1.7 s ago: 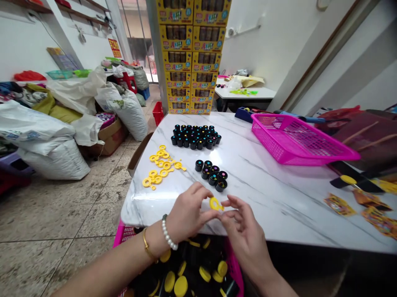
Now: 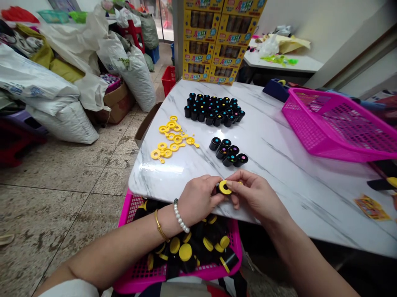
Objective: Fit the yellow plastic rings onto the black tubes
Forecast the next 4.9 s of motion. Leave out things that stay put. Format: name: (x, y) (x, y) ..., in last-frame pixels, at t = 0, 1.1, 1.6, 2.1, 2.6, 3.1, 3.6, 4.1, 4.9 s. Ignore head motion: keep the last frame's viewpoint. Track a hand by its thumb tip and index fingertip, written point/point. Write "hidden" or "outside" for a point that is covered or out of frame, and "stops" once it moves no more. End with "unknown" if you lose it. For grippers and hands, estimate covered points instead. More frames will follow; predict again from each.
black tube: (215, 144) (215, 144) (215, 144) (215, 144) (215, 144) (210, 149) (174, 181) (180, 182) (189, 191)
yellow plastic ring: (156, 154) (156, 154) (156, 154) (156, 154) (156, 154) (156, 154) (156, 154) (193, 170) (203, 193)
left hand: (225, 195)/(224, 190) (230, 192)/(234, 180) (230, 184)/(230, 186) (225, 180)/(222, 198) (210, 178)/(212, 166) (211, 155)/(211, 148) (176, 186)/(176, 176) (183, 188)/(180, 177) (190, 199)/(187, 189)
right hand: (226, 180)/(229, 184) (227, 183)/(230, 184) (236, 184)/(233, 180) (223, 185)/(225, 182) (216, 208)/(215, 192) (199, 245)/(196, 224) (174, 158)/(169, 151) (191, 175)/(190, 164) (201, 188)/(201, 187)

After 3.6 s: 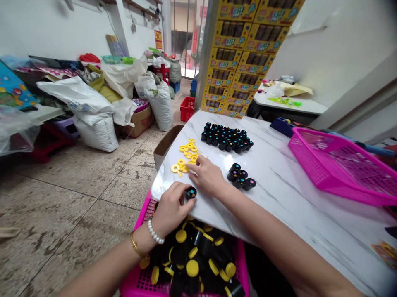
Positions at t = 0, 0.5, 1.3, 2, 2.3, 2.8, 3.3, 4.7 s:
black tube: (190, 193) (195, 195) (201, 204) (199, 208) (197, 207) (199, 206) (200, 208) hidden
yellow plastic ring: (176, 168) (206, 186) (216, 206) (203, 205) (202, 205) (203, 203) (205, 204) hidden
yellow plastic ring: hidden (175, 170) (175, 170) (175, 170) (175, 170) (175, 170) (175, 170) (184, 177)
left hand: (192, 197)/(193, 188) (198, 200)/(196, 190) (204, 211)/(201, 202) (203, 212)/(201, 205) (204, 211)/(205, 205) (207, 211)/(205, 202) (205, 211)/(206, 210) (188, 178)/(182, 178)
right hand: (192, 173)/(188, 167) (205, 190)/(205, 180) (215, 201)/(215, 200) (201, 197)/(207, 200) (200, 197)/(207, 201) (208, 194)/(206, 202) (202, 200)/(205, 199) (218, 255)/(214, 232)

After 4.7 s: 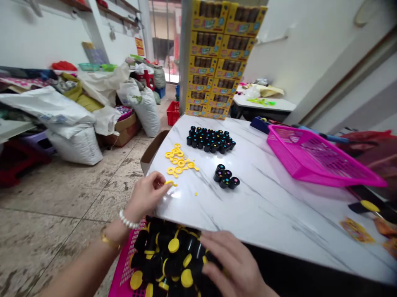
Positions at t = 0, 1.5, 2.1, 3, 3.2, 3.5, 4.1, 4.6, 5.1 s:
black tube: (218, 177) (209, 209) (211, 210) (214, 240) (206, 271) hidden hidden hidden hidden
yellow plastic ring: (169, 183) (214, 207) (215, 207) (214, 232) (205, 258) hidden hidden hidden hidden
black tube: (224, 183) (224, 183) (224, 183) (224, 183) (224, 183) (224, 183) (224, 183) (221, 193) (216, 210)
yellow plastic ring: hidden (171, 170) (171, 170) (171, 170) (171, 170) (173, 173) (227, 203) (243, 213) (223, 208)
left hand: (174, 184)/(168, 185) (216, 217)/(216, 212) (221, 216)/(218, 204) (219, 243)/(208, 253) unknown
right hand: (207, 258)/(201, 236) (214, 202)/(221, 205) (224, 203)/(220, 201) (217, 250)/(213, 224) (206, 268)/(200, 250) (197, 279)/(192, 244) (234, 202)/(230, 203) (248, 210)/(243, 207) (224, 201)/(226, 204)

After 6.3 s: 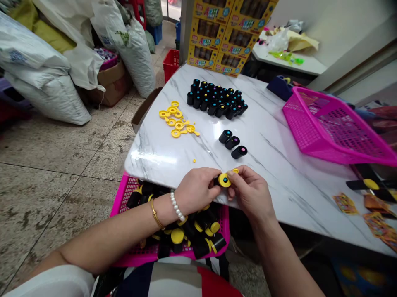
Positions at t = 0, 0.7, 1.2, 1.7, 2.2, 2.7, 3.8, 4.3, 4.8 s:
black tube: (217, 181) (216, 181) (216, 182) (216, 181) (203, 231) hidden hidden hidden hidden
yellow plastic ring: (225, 180) (220, 178) (222, 180) (220, 179) (204, 224) hidden hidden hidden hidden
black tube: (225, 136) (225, 136) (225, 136) (225, 136) (225, 136) (225, 136) (218, 169) (214, 172) (217, 172)
yellow plastic ring: (176, 133) (176, 133) (176, 133) (176, 133) (176, 133) (186, 141) (232, 176) (221, 170) (221, 170)
left hand: (221, 188)/(223, 186) (221, 184)/(224, 187) (227, 185)/(225, 176) (224, 187)/(220, 183) (201, 183)/(195, 182) (190, 142)/(187, 147) (218, 176)/(225, 165) (221, 178)/(224, 170) (223, 167)/(221, 175)
right hand: (229, 172)/(233, 178) (224, 172)/(229, 176) (227, 173)/(228, 178) (222, 175)/(227, 173) (202, 232)/(200, 215) (229, 192)/(230, 174) (235, 176)/(231, 170) (222, 163)/(221, 163) (224, 163)/(228, 163)

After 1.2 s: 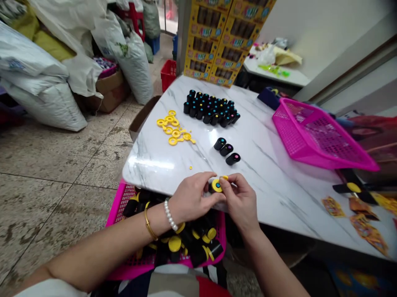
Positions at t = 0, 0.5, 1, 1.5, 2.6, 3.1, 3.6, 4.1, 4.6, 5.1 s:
black tube: (212, 187) (212, 186) (200, 236) hidden hidden hidden hidden hidden hidden hidden
yellow plastic ring: (217, 186) (216, 184) (202, 226) hidden hidden hidden hidden hidden hidden hidden
black tube: (220, 144) (220, 144) (220, 144) (220, 144) (213, 174) (210, 177) (212, 177) (211, 180) (198, 237) hidden
yellow plastic ring: (173, 141) (173, 141) (173, 141) (183, 148) (227, 181) (216, 176) (217, 176) (217, 178) (197, 230) hidden
left hand: (222, 190)/(220, 182) (219, 192)/(216, 188) (197, 188)/(192, 188) (187, 149)/(184, 154) (214, 181)/(220, 170) (216, 183)/(219, 176) (218, 173)/(216, 180) (218, 185)/(217, 179) (187, 172)/(189, 167) (193, 140)/(192, 139)
right hand: (222, 179)/(223, 183) (217, 181)/(222, 179) (199, 237)/(197, 220) (223, 197)/(224, 180) (229, 181)/(226, 175) (217, 169)/(216, 168) (219, 168)/(223, 169) (215, 173)/(220, 174) (201, 227)/(193, 223) (179, 241)/(174, 239)

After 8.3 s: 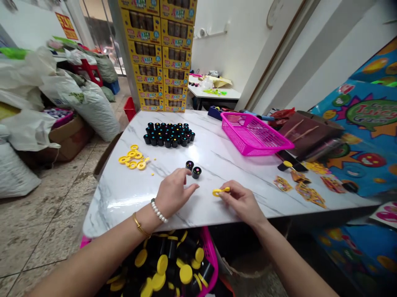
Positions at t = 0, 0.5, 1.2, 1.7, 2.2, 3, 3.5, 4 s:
black tube: (197, 172) (190, 189) (184, 201) (187, 201) (186, 201) (170, 247) hidden hidden
yellow plastic ring: (218, 192) (194, 194) (179, 199) (179, 198) (181, 202) (164, 250) hidden hidden
black tube: (189, 167) (189, 167) (189, 167) (189, 167) (189, 167) (189, 167) (185, 170) (137, 189)
left hand: (195, 185)/(192, 175) (192, 194)/(191, 186) (192, 205)/(188, 202) (189, 198)/(187, 205) (193, 206)/(189, 201) (170, 249)/(167, 240) (147, 245)/(147, 230) (138, 193)/(136, 185)
right hand: (220, 192)/(220, 192) (199, 191)/(199, 193) (186, 194)/(192, 194) (186, 195)/(191, 196) (194, 188)/(193, 193) (186, 235)/(182, 225) (185, 170)/(184, 166) (141, 168)/(136, 163)

